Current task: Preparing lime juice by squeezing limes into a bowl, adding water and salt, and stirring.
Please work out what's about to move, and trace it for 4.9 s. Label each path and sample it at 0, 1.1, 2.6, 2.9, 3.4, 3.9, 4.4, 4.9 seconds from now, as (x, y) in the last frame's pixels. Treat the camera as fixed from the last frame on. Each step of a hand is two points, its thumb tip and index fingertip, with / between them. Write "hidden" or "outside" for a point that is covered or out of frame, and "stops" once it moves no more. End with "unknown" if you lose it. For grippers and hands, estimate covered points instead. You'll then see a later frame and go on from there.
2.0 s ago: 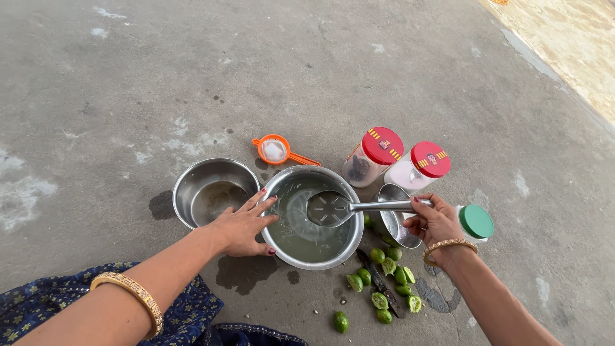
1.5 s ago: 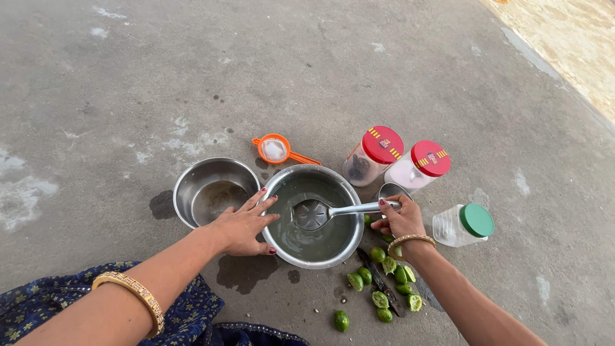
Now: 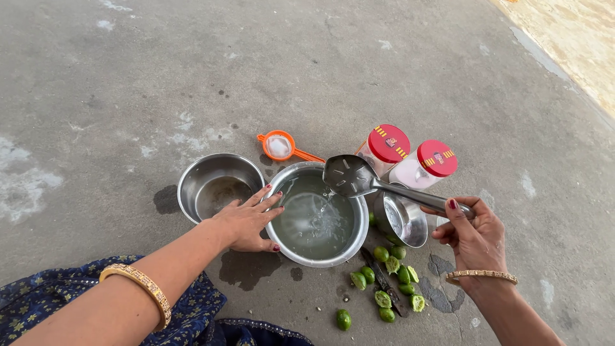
steel slotted ladle: (392, 189) (314, 205) (336, 221) (307, 234) (330, 195) (350, 229) (349, 237) (349, 237)
left hand: (278, 250)/(280, 208) (279, 250)/(280, 212) (277, 250)/(284, 198) (278, 249)/(283, 198) (278, 248)/(283, 198) (278, 249)/(282, 202) (320, 224)/(328, 199) (323, 223)/(331, 204)
right hand: (453, 201)/(451, 203) (323, 204)/(332, 198) (345, 234)/(347, 228) (317, 242)/(317, 235) (340, 197)/(338, 192) (366, 219)/(365, 220) (428, 175)/(450, 153) (409, 167)/(441, 142)

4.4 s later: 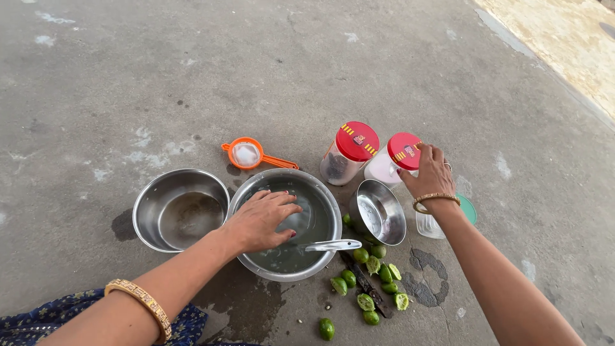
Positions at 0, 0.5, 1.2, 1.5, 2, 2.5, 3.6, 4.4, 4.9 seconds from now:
clear jar of white salt: (387, 165) (383, 164) (379, 171) (381, 178) (311, 195) (276, 211) (240, 229) (239, 216) (241, 212)
red lid of the salt jar: (406, 151) (400, 145) (397, 154) (400, 160) (330, 171) (303, 199) (272, 185) (224, 179) (218, 176)
left hand: (290, 237)/(297, 209) (294, 235)/(302, 213) (284, 237)/(289, 216) (280, 237)/(286, 213) (318, 241)/(296, 161) (297, 247)/(279, 165) (265, 255)/(254, 171) (253, 244)/(242, 170) (254, 240)/(238, 172)
right hand: (399, 172)/(420, 147) (382, 164)/(411, 136) (377, 169)/(414, 138) (380, 178)/(405, 146) (318, 199)/(340, 138) (307, 233)/(296, 148) (312, 137)/(276, 157) (243, 206)/(240, 198) (276, 177)/(276, 195)

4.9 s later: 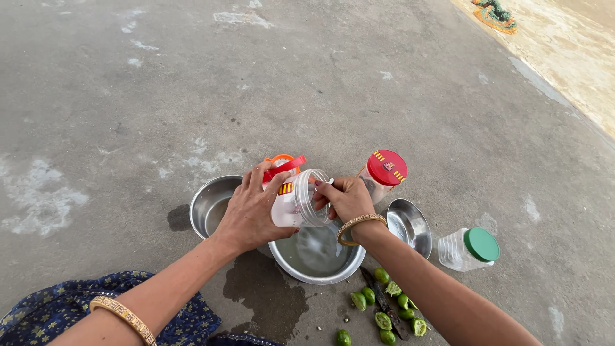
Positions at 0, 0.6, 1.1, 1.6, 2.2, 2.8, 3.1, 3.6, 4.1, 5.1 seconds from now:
clear jar of white salt: (296, 202) (271, 182) (272, 185) (283, 191) (284, 193) (271, 185) (276, 187) (297, 193) (348, 216) (328, 196)
red lid of the salt jar: (284, 168) (249, 156) (250, 157) (266, 160) (267, 161) (246, 158) (253, 160) (278, 162) (335, 173) (349, 183)
small steel spoon: (322, 186) (360, 187) (352, 179) (316, 187) (317, 189) (353, 184) (352, 181) (308, 195) hidden hidden
left hand: (295, 235)/(289, 174) (277, 217)/(255, 159) (276, 220)/(256, 160) (286, 228)/(270, 165) (284, 230)/(271, 167) (273, 219)/(252, 162) (279, 223)/(259, 165) (298, 231)/(282, 165) (340, 254)/(342, 181) (330, 228)/(313, 165)
right hand: (318, 182)/(316, 199) (381, 183)/(373, 195) (360, 183)/(360, 184) (325, 182)/(318, 195) (335, 185)/(325, 197) (367, 185)/(357, 194) (363, 186)/(357, 190) (324, 194)/(318, 185) (368, 152)/(343, 169) (339, 211)/(355, 148)

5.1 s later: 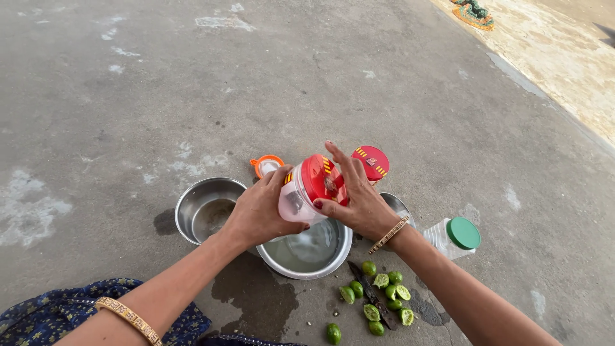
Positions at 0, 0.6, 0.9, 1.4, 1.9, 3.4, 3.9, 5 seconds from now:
steel slotted ladle: (261, 227) (261, 227) (261, 227) (261, 227) (261, 227) (302, 212) (293, 216) (325, 208)
clear jar of white salt: (305, 195) (336, 199) (395, 187) (424, 181) (421, 204) (416, 206) stops
red lid of the salt jar: (325, 182) (359, 192) (423, 177) (445, 163) (439, 182) (436, 195) stops
left hand: (307, 227)/(289, 165) (334, 240)/(325, 167) (366, 228)/(378, 186) (415, 211)/(420, 182) (393, 214)/(400, 195) (256, 271)/(253, 249) (260, 267)/(255, 246) (263, 266)/(264, 234)
right hand: (315, 210)/(329, 147) (336, 207)/(345, 165) (400, 192)/(420, 156) (421, 182)/(440, 153) (416, 200)/(434, 169) (315, 208)/(320, 201) (300, 213)/(306, 206) (334, 201)/(343, 200)

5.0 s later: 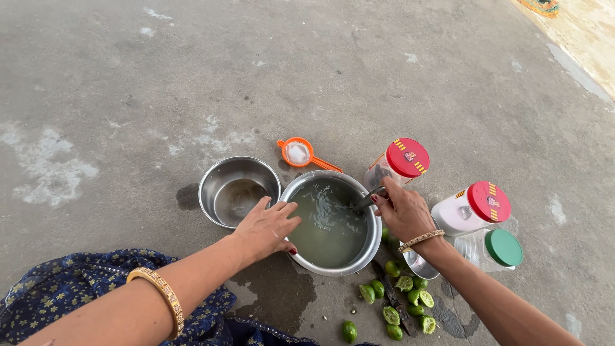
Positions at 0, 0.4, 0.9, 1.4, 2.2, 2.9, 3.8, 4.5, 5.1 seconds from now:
steel slotted ladle: (363, 203) (351, 232) (355, 190) (347, 209) (365, 199) (343, 217) (350, 219) (309, 215) (348, 210)
left hand: (293, 254)/(296, 222) (291, 254)/(296, 221) (292, 254)/(295, 220) (291, 256)/(297, 213) (291, 255)/(298, 206) (291, 257)/(299, 200) (290, 257)/(299, 196) (290, 257)/(296, 196) (290, 257)/(294, 202)
right hand: (374, 197)/(384, 197) (373, 214)/(374, 218) (382, 184)/(388, 190) (371, 207)/(372, 210) (404, 200)/(406, 205) (379, 217)/(379, 220) (395, 218)/(394, 223) (302, 220)/(310, 209) (349, 214)/(347, 205)

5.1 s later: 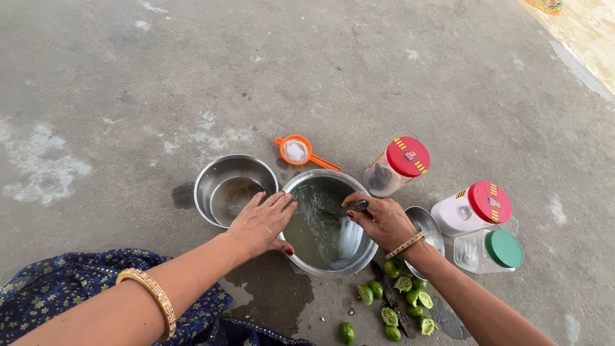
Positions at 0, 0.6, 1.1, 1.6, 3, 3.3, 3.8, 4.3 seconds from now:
steel slotted ladle: (348, 210) (329, 214) (358, 207) (340, 202) (342, 224) (339, 212) (358, 208) (325, 227)
left hand: (289, 256)/(293, 201) (289, 259)/(286, 231) (291, 256)/(289, 222) (291, 256)/(290, 222) (289, 254)/(304, 236) (289, 253)/(300, 240) (291, 255)/(295, 244) (289, 257)/(294, 242)
right hand: (348, 213)/(347, 204) (352, 206)/(347, 204) (388, 200)/(382, 197) (353, 209)/(345, 199) (380, 218)/(373, 214) (370, 205)/(364, 200) (363, 211)/(358, 202) (327, 227)/(322, 219)

